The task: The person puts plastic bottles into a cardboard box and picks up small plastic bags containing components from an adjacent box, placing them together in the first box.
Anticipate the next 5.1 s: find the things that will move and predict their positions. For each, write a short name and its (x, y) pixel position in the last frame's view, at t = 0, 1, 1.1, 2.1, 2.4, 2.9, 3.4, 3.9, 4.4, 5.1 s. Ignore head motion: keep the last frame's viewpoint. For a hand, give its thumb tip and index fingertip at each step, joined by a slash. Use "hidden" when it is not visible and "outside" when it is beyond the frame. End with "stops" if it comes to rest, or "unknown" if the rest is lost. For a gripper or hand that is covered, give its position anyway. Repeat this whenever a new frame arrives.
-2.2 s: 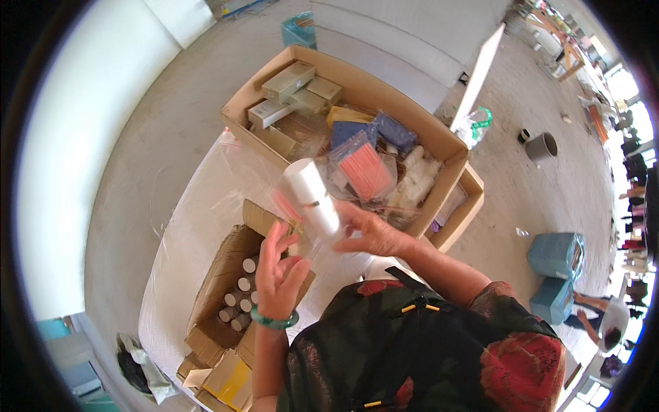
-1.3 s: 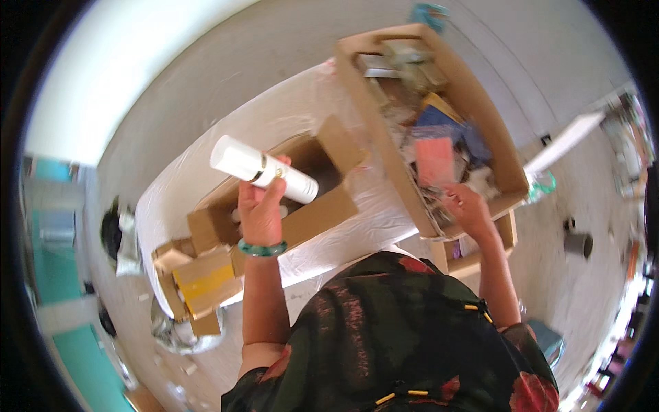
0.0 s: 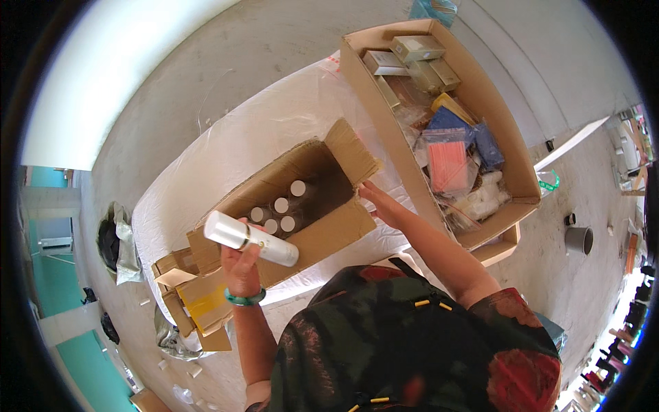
white bottle with gold band: (252, 240) (248, 260) (248, 259) (337, 185) (413, 191) (417, 212) (388, 212) (417, 218) (423, 225) (416, 226)
clear plastic zip bag: hidden (332, 122) (332, 122) (428, 106) (463, 140) (447, 171) (437, 201) (436, 198) (433, 191) (440, 215)
left hand: (256, 248)/(242, 219) (254, 272)/(247, 244) (254, 272)/(246, 242) (344, 202)/(328, 156) (416, 206)/(415, 165) (414, 222)/(411, 185) (393, 228)/(390, 188) (422, 239)/(424, 199) (430, 247)/(432, 203) (421, 246)/(425, 211)
right hand: (358, 187)/(357, 181) (344, 133)/(346, 129) (345, 132)/(347, 130) (511, 124)/(493, 102) (527, 158)/(512, 136) (462, 210)/(465, 190) (456, 192)/(460, 177) (452, 195)/(444, 195) (448, 198)/(439, 210) (449, 202)/(443, 207)

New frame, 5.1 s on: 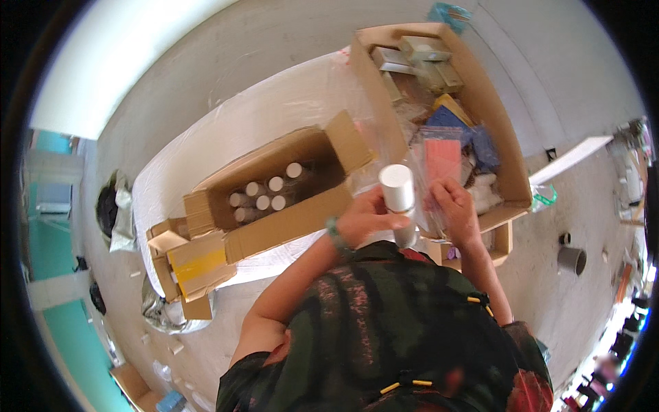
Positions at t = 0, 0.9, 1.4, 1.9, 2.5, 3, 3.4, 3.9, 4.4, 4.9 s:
white bottle with gold band: (401, 204) (393, 163) (391, 163) (388, 156) (385, 161) (393, 182) (415, 177) (407, 199) (425, 214) (406, 207)
clear plastic zip bag: (424, 196) (415, 199) (415, 188) (414, 181) (414, 183) (416, 193) (428, 190) (406, 203) (419, 229) (398, 212)
left hand: (403, 223)/(410, 191) (403, 184)/(397, 137) (402, 184)/(393, 144) (397, 170)/(386, 144) (396, 169)/(381, 148) (405, 197)/(397, 173) (383, 191)/(388, 185) (391, 212)/(393, 194) (413, 231)/(416, 223) (408, 236)/(358, 165)
right hand: (435, 186)/(430, 191) (423, 190)/(430, 178) (427, 185)/(429, 168) (427, 191)/(426, 156) (428, 196)/(424, 162) (400, 209)/(412, 161) (410, 204)/(432, 148) (409, 221)/(409, 174) (422, 230)/(417, 196) (401, 232)/(412, 166)

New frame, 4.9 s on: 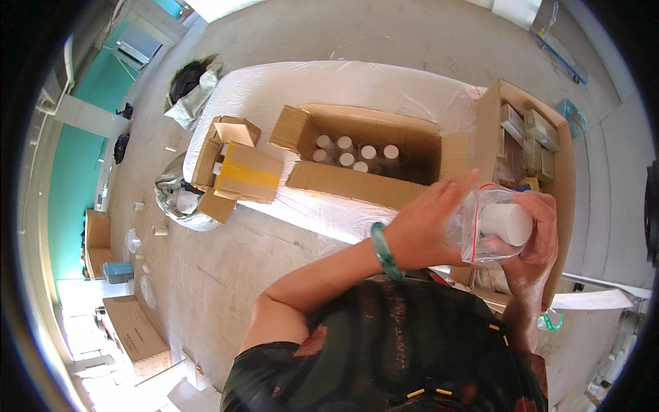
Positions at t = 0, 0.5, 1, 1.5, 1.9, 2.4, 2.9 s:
white bottle with gold band: (496, 224) (410, 100) (400, 130) (404, 160) (386, 175) (412, 183) hidden
clear plastic zip bag: (486, 225) (401, 117) (395, 131) (404, 160) (382, 175) (410, 184) hidden
left hand: (475, 252)/(476, 172) (425, 131)/(422, 64) (399, 140)/(418, 107) (396, 158)/(412, 142) (365, 170)/(373, 169) (403, 181)/(414, 178) (430, 195)/(432, 191)
right hand: (480, 241)/(517, 197) (422, 134)/(432, 75) (408, 146)/(421, 102) (414, 169)/(419, 158) (403, 181)/(405, 175) (432, 193)/(437, 183) (420, 250)/(426, 240)

